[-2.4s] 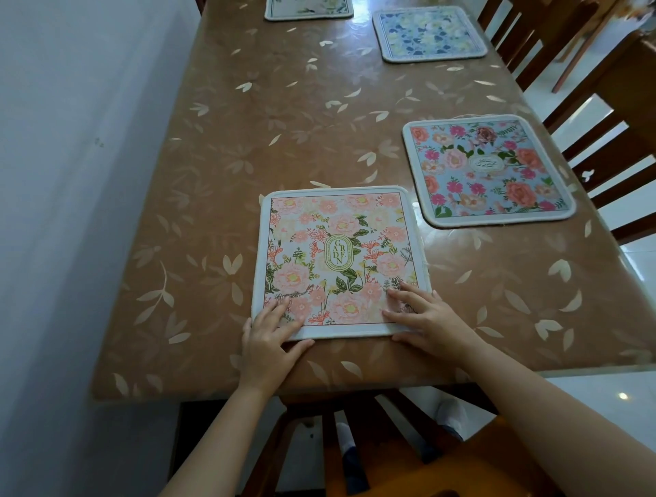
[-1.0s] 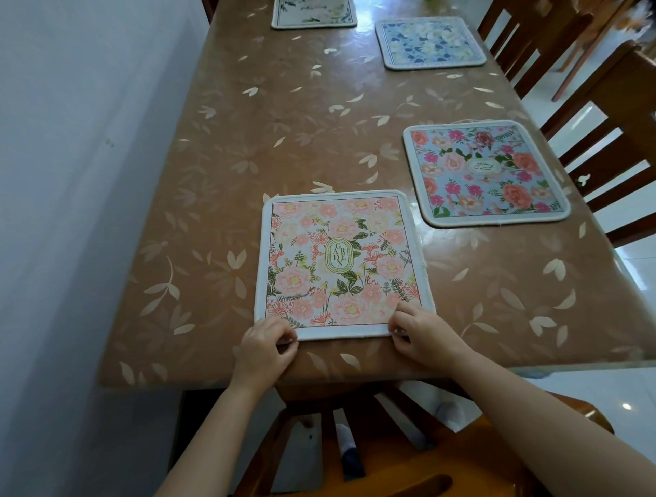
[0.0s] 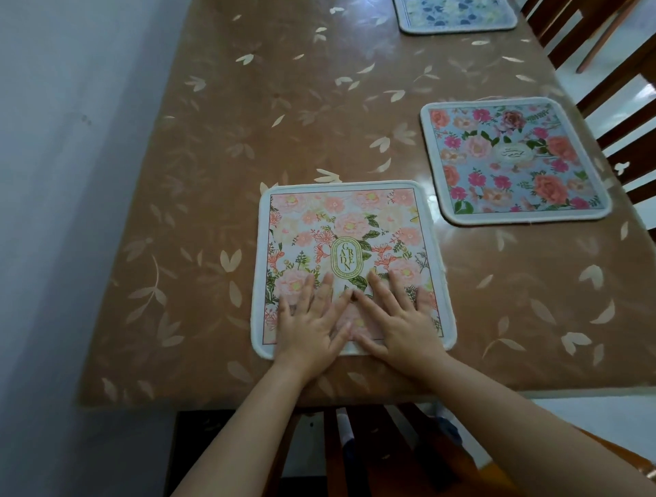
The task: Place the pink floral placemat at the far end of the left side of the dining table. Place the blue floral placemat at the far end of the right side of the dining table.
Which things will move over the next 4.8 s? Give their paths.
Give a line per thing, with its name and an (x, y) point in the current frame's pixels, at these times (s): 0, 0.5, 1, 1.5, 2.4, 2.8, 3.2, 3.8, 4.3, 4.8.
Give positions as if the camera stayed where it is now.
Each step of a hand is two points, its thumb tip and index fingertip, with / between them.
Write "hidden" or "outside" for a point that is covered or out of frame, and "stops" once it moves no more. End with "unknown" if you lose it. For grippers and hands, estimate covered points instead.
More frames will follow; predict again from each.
left hand: (348, 319)/(347, 284) (335, 235)/(325, 207) (325, 274)/(314, 242) (342, 324)/(331, 289) (646, 299)/(627, 259) outside outside outside outside outside
right hand: (355, 333)/(357, 286) (351, 238)/(365, 203) (369, 279)/(385, 240) (367, 325)/(384, 285) outside outside outside outside outside outside

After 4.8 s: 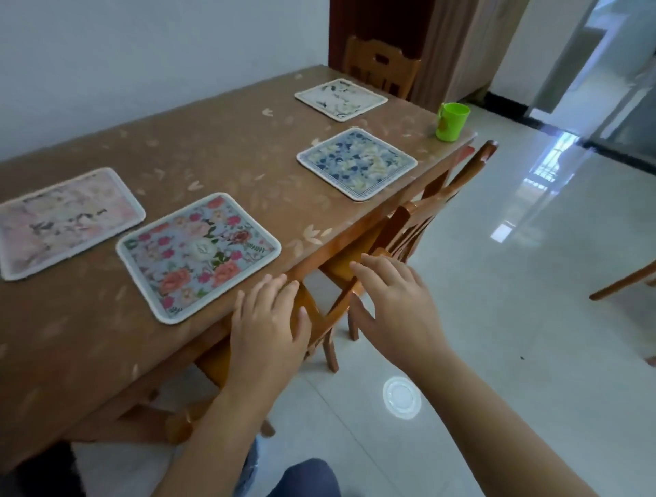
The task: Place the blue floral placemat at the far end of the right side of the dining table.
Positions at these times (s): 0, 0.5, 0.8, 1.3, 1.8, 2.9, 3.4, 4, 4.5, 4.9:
light blue placemat with pink roses: (201, 251) (201, 251) (201, 251) (201, 251) (203, 249) (223, 234) stops
left hand: (300, 311)/(294, 286) (245, 251)/(234, 237) (225, 253)/(212, 243) (220, 288)/(204, 279) (224, 298)/(213, 288) (240, 281)/(238, 277) (238, 287)/(232, 284) (240, 283)/(231, 286) (238, 280)/(223, 274) (235, 261)/(216, 253)
right hand: (349, 294)/(352, 265) (281, 224)/(280, 204) (254, 228)/(249, 208) (250, 276)/(239, 255) (247, 274)/(247, 264) (287, 249)/(284, 244) (291, 250)/(289, 244) (290, 247)/(290, 246) (278, 257)/(274, 246) (236, 257)/(226, 239)

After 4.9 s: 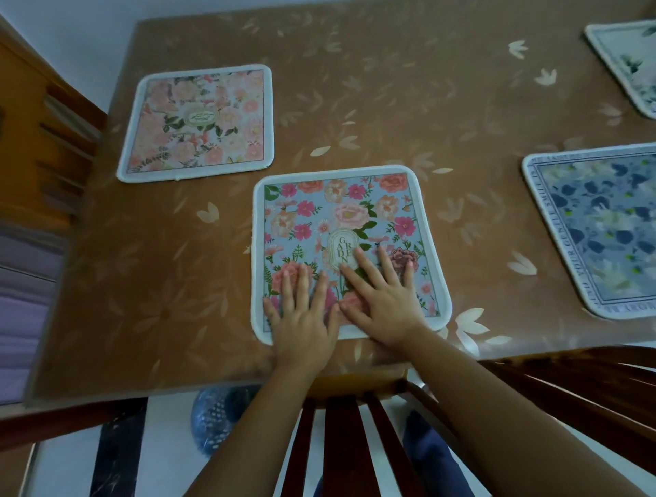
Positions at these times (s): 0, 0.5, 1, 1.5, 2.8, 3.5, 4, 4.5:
blue floral placemat with lettered border: (617, 227) (617, 227) (617, 227) (617, 227) (610, 226) (626, 226) (631, 222) (641, 224)
left hand: (336, 303)/(321, 272) (323, 262)/(303, 231) (340, 323)/(319, 287) (448, 318)/(436, 278) (652, 314)/(636, 286) (647, 328)/(655, 323) (638, 315)/(637, 314) (636, 315)/(634, 312)
right hand: (341, 301)/(343, 260) (354, 245)/(367, 207) (378, 328)/(398, 281) (495, 310)/(504, 263) outside outside outside outside

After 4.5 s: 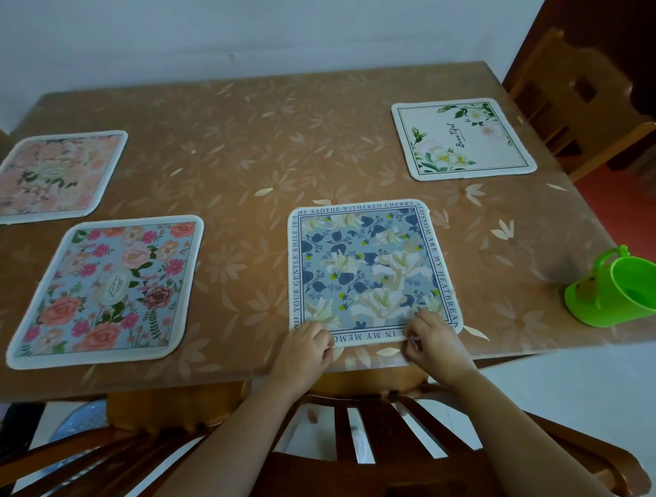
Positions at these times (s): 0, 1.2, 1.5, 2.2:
left hand: (329, 347)/(328, 345) (340, 268)/(332, 240) (336, 237)/(327, 212) (352, 318)/(340, 285)
right hand: (412, 343)/(413, 338) (348, 261)/(354, 229) (348, 238)/(357, 210) (362, 318)/(377, 282)

